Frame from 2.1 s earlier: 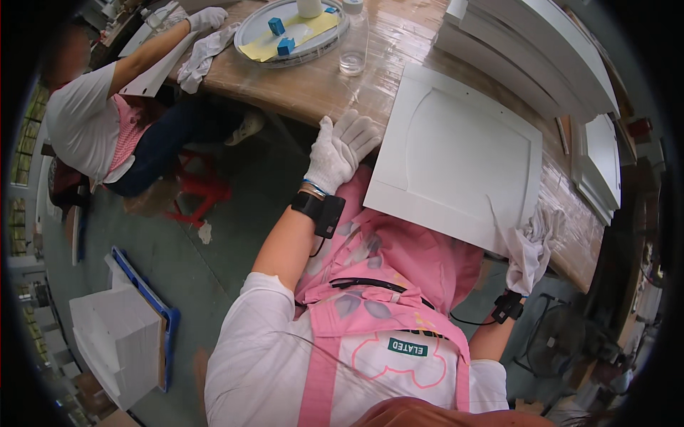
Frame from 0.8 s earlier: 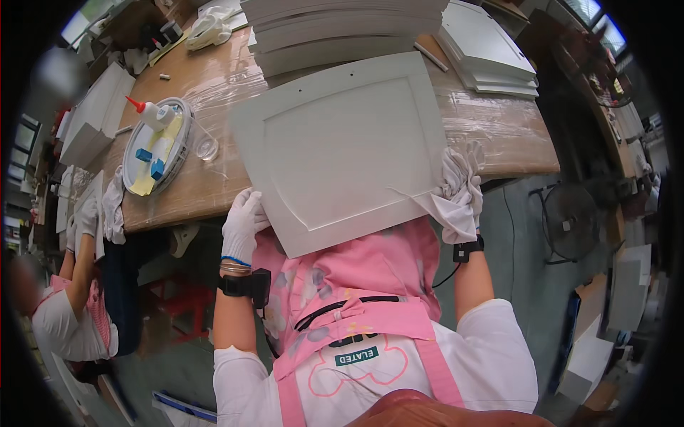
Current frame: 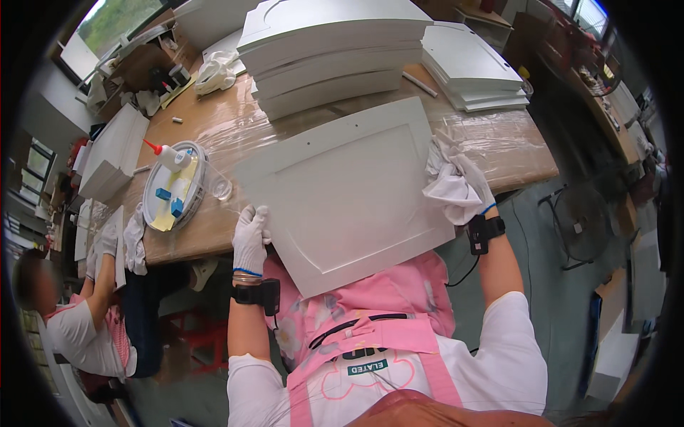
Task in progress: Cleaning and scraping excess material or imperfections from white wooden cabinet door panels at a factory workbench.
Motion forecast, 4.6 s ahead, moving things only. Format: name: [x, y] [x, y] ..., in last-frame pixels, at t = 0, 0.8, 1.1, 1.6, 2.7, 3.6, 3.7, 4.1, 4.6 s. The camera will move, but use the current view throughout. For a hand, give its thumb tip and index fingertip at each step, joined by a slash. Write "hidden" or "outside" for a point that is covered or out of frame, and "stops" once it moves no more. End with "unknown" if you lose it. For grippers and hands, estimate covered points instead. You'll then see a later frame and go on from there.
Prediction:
white cabinet door panel: [347, 194] [339, 198] [347, 202] [341, 204] [348, 209] [336, 197] [334, 192] [328, 196] [326, 196]
crumpled white rag: [451, 184] [447, 267] [445, 276] [474, 181] [341, 183] stops
thin metal scraper blade: hidden hidden hidden hidden hidden [324, 116] [312, 174] [296, 248] [299, 249]
left hand: [256, 210]/[257, 209] [257, 258]/[258, 245] [279, 285]/[279, 258] [263, 270]/[291, 259] [270, 267]/[286, 264] [276, 256]/[296, 249] [275, 256]/[294, 249] [271, 274]/[292, 259] [277, 277]/[293, 260]
right hand: [448, 158]/[436, 160] [457, 217]/[453, 199] [447, 248]/[443, 239] [461, 155]/[454, 154] [349, 116]/[355, 112] [330, 132]/[327, 132] [324, 191]/[316, 189] [311, 247]/[299, 240] [315, 248]/[297, 241]

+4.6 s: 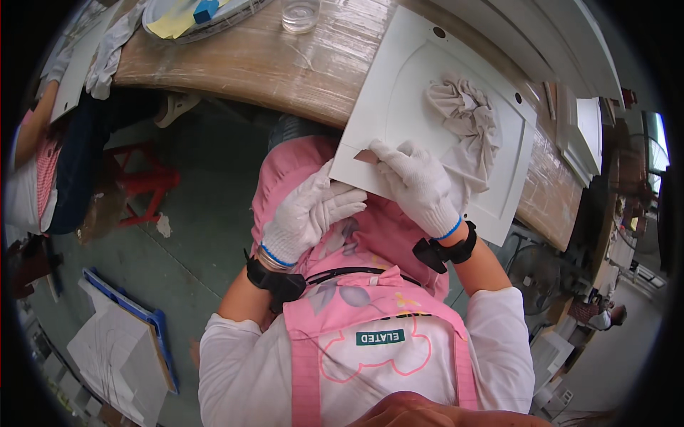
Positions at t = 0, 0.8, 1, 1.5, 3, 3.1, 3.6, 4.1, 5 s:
white cabinet door panel: [440, 124] [438, 124] [438, 124] [440, 126] [447, 136] [445, 135] [447, 141] [451, 142] [453, 142]
thin metal scraper blade: [367, 157] [364, 159] [364, 159] [368, 158] [416, 187] [461, 186] [459, 223] [445, 224] [459, 229]
left hand: [315, 174]/[341, 160] [313, 175]/[337, 162] [312, 174]/[338, 162] [319, 175]/[339, 159] [345, 149]/[320, 113] [339, 148]/[317, 118] [348, 151]/[339, 137] [353, 150]/[342, 139] [355, 151]/[346, 141]
right hand: [387, 169]/[373, 147] [385, 168]/[369, 147] [386, 168]/[369, 146] [388, 167]/[375, 146] [438, 200]/[438, 194] [471, 205]/[469, 201] [455, 246]/[470, 226] [442, 249]/[456, 225] [456, 253]/[466, 230]

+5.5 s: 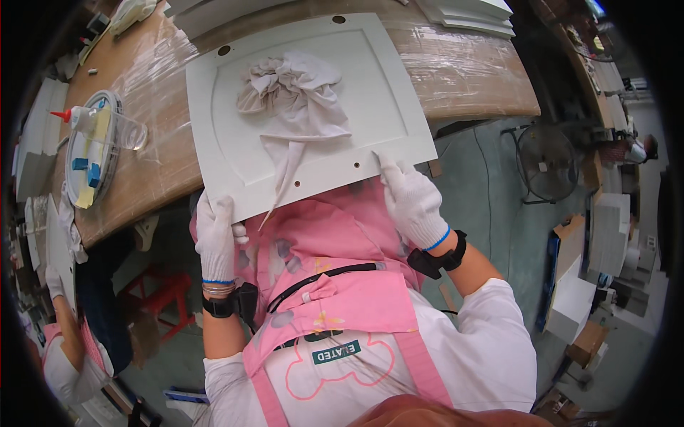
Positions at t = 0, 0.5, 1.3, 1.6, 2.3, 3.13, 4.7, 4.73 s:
thin metal scraper blade: [377, 158] [372, 160] [419, 143] [441, 143] [437, 144] [408, 124] [383, 102] [382, 84]
left hand: [223, 191]/[224, 186] [223, 194]/[222, 187] [221, 196]/[218, 187] [220, 196]/[218, 187] [220, 196]/[217, 187] [220, 194]/[220, 188] [211, 197]/[209, 195] [212, 197]/[208, 194]
right hand: [386, 185]/[379, 154] [389, 179]/[387, 148] [411, 171]/[412, 144] [435, 164]/[436, 145] [437, 162]/[439, 145] [425, 137]/[412, 123] [404, 96]/[388, 86] [404, 92]/[388, 81]

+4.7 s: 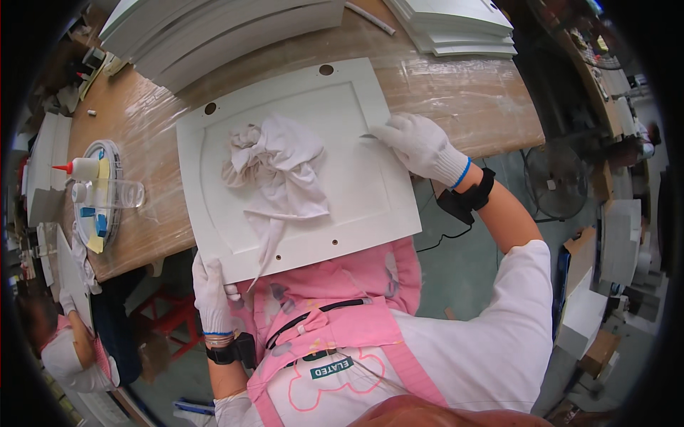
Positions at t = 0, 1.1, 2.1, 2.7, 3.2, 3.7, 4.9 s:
white cabinet door panel: [294, 171] [294, 167] [293, 185] [294, 184] [306, 187] [297, 194] [291, 197]
thin metal scraper blade: [369, 137] [386, 230] [425, 184] [390, 117] [370, 97] [363, 103] [358, 101]
left hand: [209, 254]/[207, 247] [206, 255]/[211, 250] [201, 257]/[206, 253] [207, 263]/[212, 259] [222, 250]/[234, 245] [237, 256]/[248, 245] [236, 253]/[245, 239]
right hand: [391, 144]/[375, 132] [414, 222]/[393, 212] [430, 193]/[429, 180] [402, 130]/[398, 115] [381, 113]/[380, 100] [364, 116]/[375, 107] [361, 118]/[363, 103]

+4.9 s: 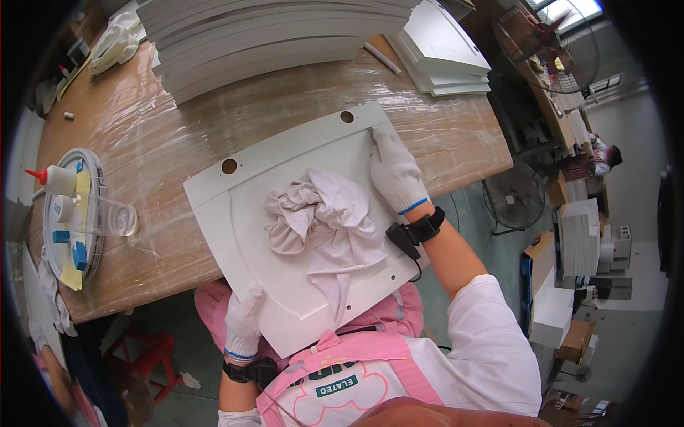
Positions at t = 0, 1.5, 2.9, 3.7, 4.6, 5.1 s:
white cabinet door panel: [308, 226] [306, 226] [309, 237] [309, 233] [303, 207] [305, 202]
crumpled white rag: [324, 222] [324, 222] [324, 222] [324, 222] [290, 311] [348, 290]
thin metal scraper blade: [373, 135] [356, 141] [394, 141] hidden hidden hidden
left hand: [253, 288]/[258, 272] [253, 288]/[257, 272] [228, 298]/[240, 286] [246, 319]/[243, 290] [205, 313]/[237, 288] [219, 301]/[232, 284]
right hand: [376, 151]/[376, 137] [364, 156]/[363, 141] [403, 153]/[392, 141] [250, 147]/[246, 115] [302, 333]/[282, 331] [344, 303]/[324, 296]

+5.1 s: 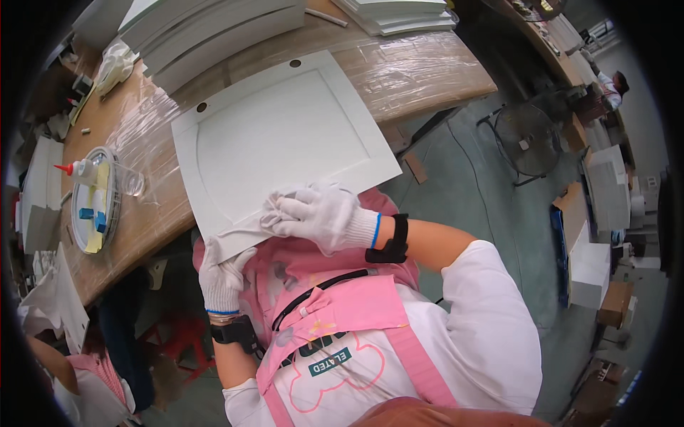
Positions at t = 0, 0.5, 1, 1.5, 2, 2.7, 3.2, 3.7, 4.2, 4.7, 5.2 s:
white cabinet door panel: [280, 149] [275, 149] [274, 152] [270, 148] [271, 137] [271, 137] [271, 137] [271, 137] [279, 147] stops
crumpled white rag: [305, 205] [415, 181] [359, 169] [343, 168] [367, 57] stops
small blue block: [99, 221] [99, 221] [99, 221] [99, 221] [99, 221] [132, 220] [242, 210] [382, 145] [396, 129] [376, 135] [371, 138]
left hand: [206, 240]/[219, 227] [195, 241]/[203, 228] [196, 241]/[204, 228] [199, 242]/[212, 227] [158, 237]/[155, 236] [127, 231]/[125, 214] [236, 219]/[237, 191] [216, 223]/[201, 202] [202, 243]/[188, 238] [212, 236]/[201, 228] [212, 233]/[202, 227]
right hand: [311, 226]/[286, 216] [412, 153]/[406, 143] [339, 190]/[334, 182] [339, 173]/[336, 164] [367, 53]/[362, 33] [383, 98]/[375, 89] [247, 202]/[237, 225] [395, 140]/[369, 135] [404, 127]/[389, 115] [387, 142]/[370, 115] [386, 143]/[364, 121]

